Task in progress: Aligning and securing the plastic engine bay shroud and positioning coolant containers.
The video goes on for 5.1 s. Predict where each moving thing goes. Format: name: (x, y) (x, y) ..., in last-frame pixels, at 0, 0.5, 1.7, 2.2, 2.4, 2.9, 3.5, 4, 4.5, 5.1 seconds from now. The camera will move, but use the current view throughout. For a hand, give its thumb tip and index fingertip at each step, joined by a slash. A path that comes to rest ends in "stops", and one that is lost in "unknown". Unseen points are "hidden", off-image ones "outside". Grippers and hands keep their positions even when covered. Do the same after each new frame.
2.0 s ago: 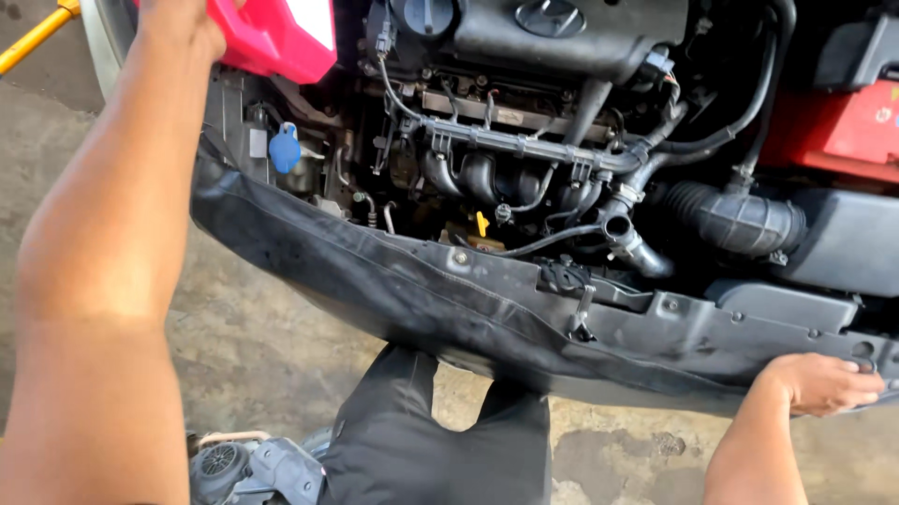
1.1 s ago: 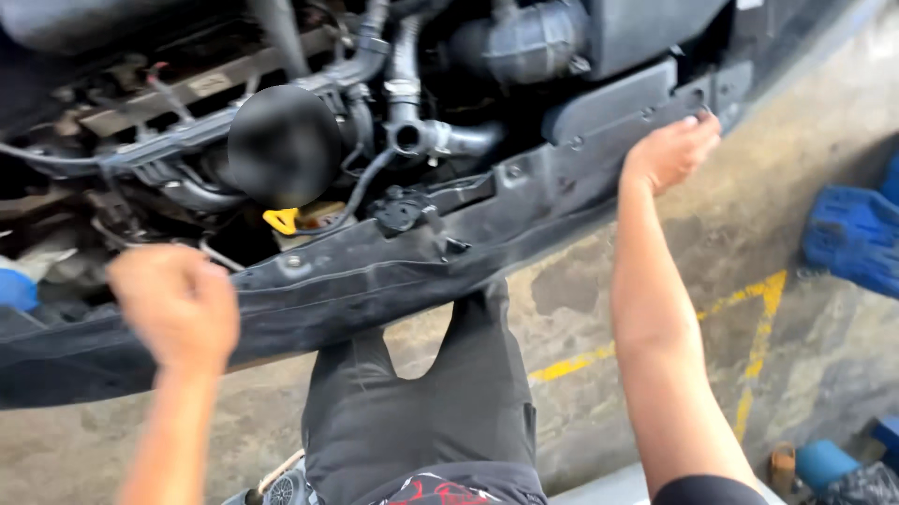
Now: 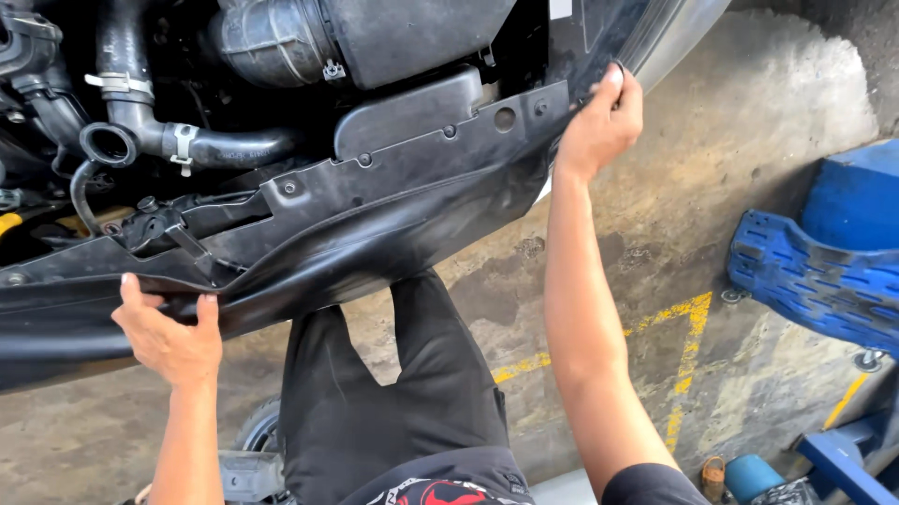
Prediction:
black protective fender cover: (232, 309) (230, 298) (205, 270) (209, 268) (214, 263) (207, 260) (235, 269) (231, 280) (195, 298) (164, 325)
left hand: (213, 293)/(130, 283) (176, 286)/(141, 287) (174, 254)/(113, 250) (181, 253)/(118, 251) (184, 253)/(118, 252) (184, 253)/(117, 252) (196, 256)/(130, 255) (229, 286)/(174, 285) (268, 338)/(228, 322) (238, 362)/(198, 349)
right hand: (615, 75)/(612, 66) (528, 21)/(537, 33) (568, 6)/(569, 21) (597, 18)/(591, 29) (596, 17)/(588, 32) (628, 82)/(609, 90) (583, 94)/(578, 118) (589, 111)/(589, 126) (566, 97)/(572, 122) (562, 144)/(565, 159)

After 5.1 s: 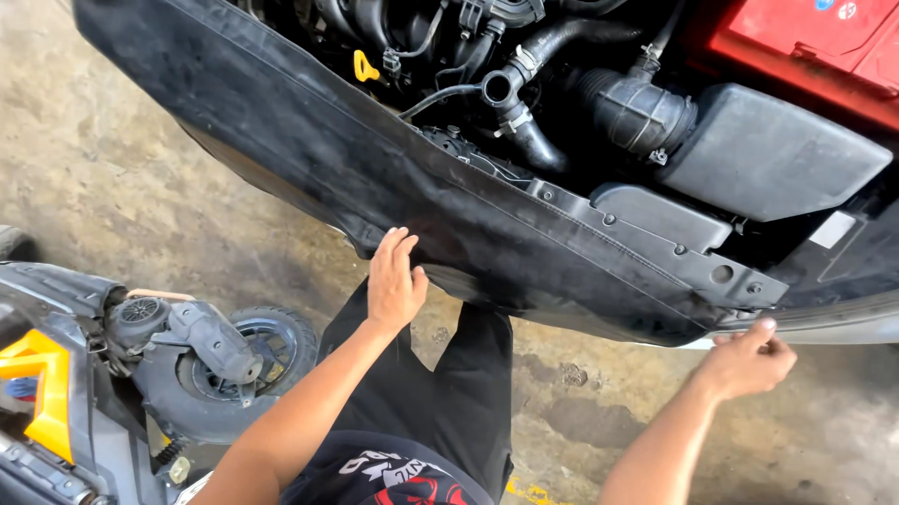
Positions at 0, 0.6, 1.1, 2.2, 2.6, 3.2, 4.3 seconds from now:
black protective fender cover: (400, 203) (409, 198) (387, 203) (380, 218) (395, 220) (404, 216) (393, 206)
small black radiator cap: hidden hidden hidden (460, 206) (593, 208) (672, 195) (676, 190)
left hand: (417, 267)/(412, 237) (312, 134)/(287, 118) (304, 157)/(280, 132) (335, 164)/(326, 155) (356, 121)/(345, 119) (375, 114)/(341, 78) (374, 108)/(345, 78)
right hand: (770, 324)/(758, 335) (536, 227)/(555, 197) (499, 257)/(491, 235) (453, 210)/(469, 210) (581, 193)/(590, 199) (664, 190)/(694, 186) (669, 185)/(691, 182)

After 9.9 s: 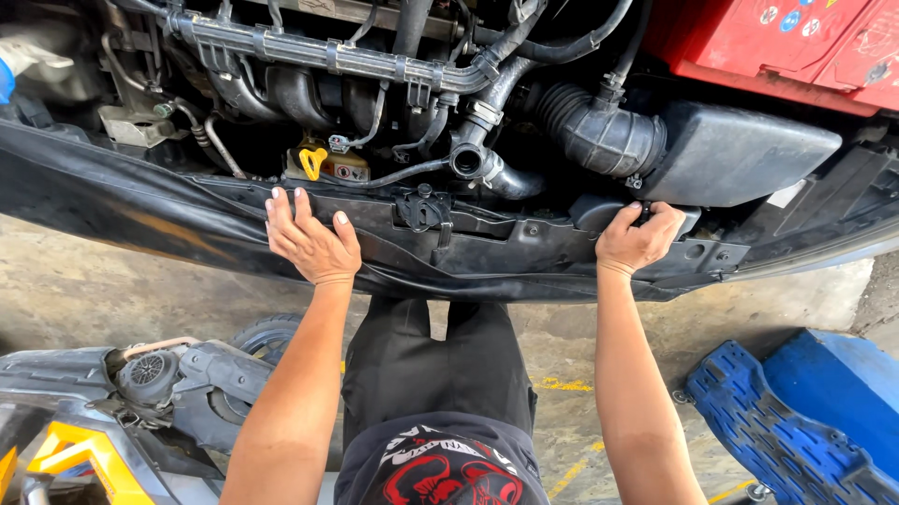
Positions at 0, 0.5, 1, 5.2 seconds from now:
small black radiator cap: (645, 212) (644, 213) (627, 233) hidden
left hand: (338, 211)/(297, 190) (339, 211)/(297, 191) (338, 212)/(293, 190) (362, 210)/(359, 198)
right hand: (637, 205)/(650, 207) (637, 205)/(650, 209) (617, 218)/(628, 216) (704, 233)/(716, 228)

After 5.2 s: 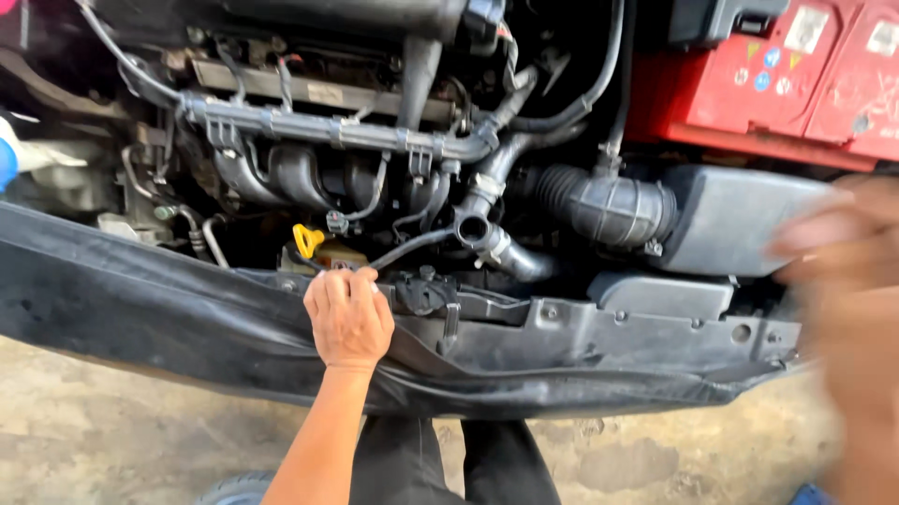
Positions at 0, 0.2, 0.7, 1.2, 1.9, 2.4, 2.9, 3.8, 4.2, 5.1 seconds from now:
left hand: (373, 285)/(370, 271) (370, 290)/(368, 276) (372, 286)/(372, 273) (372, 285)/(372, 273) (376, 288)/(375, 277) (374, 290)/(372, 280) (376, 288)/(374, 277) (373, 296)/(371, 292) stops
right hand: (785, 254)/(798, 246) (585, 292)/(591, 276) (562, 297)/(574, 283) (563, 296)/(574, 281) (564, 297)/(572, 289) (561, 301)/(570, 298) (560, 295)/(568, 297) (556, 305)/(565, 310) stops

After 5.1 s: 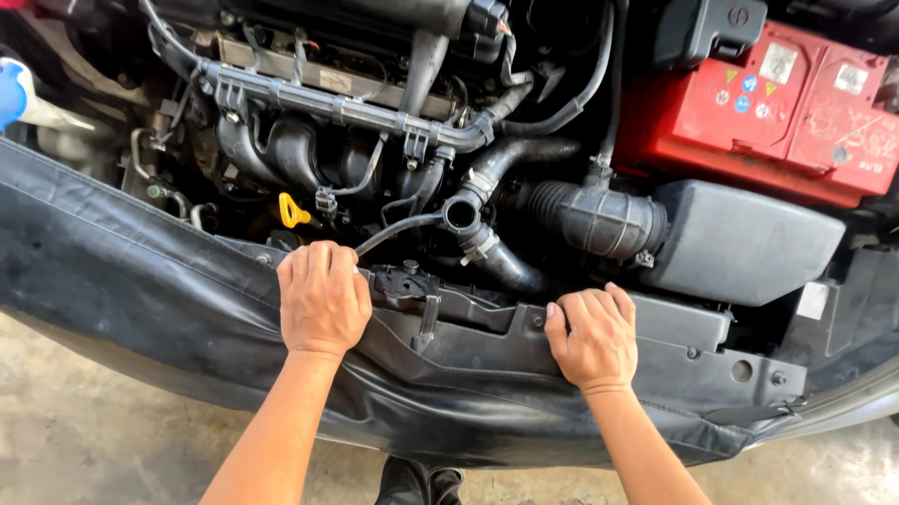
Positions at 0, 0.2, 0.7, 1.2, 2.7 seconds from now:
left hand: (355, 270)/(352, 259) (355, 270)/(351, 261) (345, 263)/(345, 244) (407, 280)/(380, 275) (338, 316)/(321, 312)
right hand: (552, 303)/(561, 308) (553, 304)/(560, 308) (550, 305)/(559, 310) (553, 297)/(561, 301) (631, 394)/(642, 372)

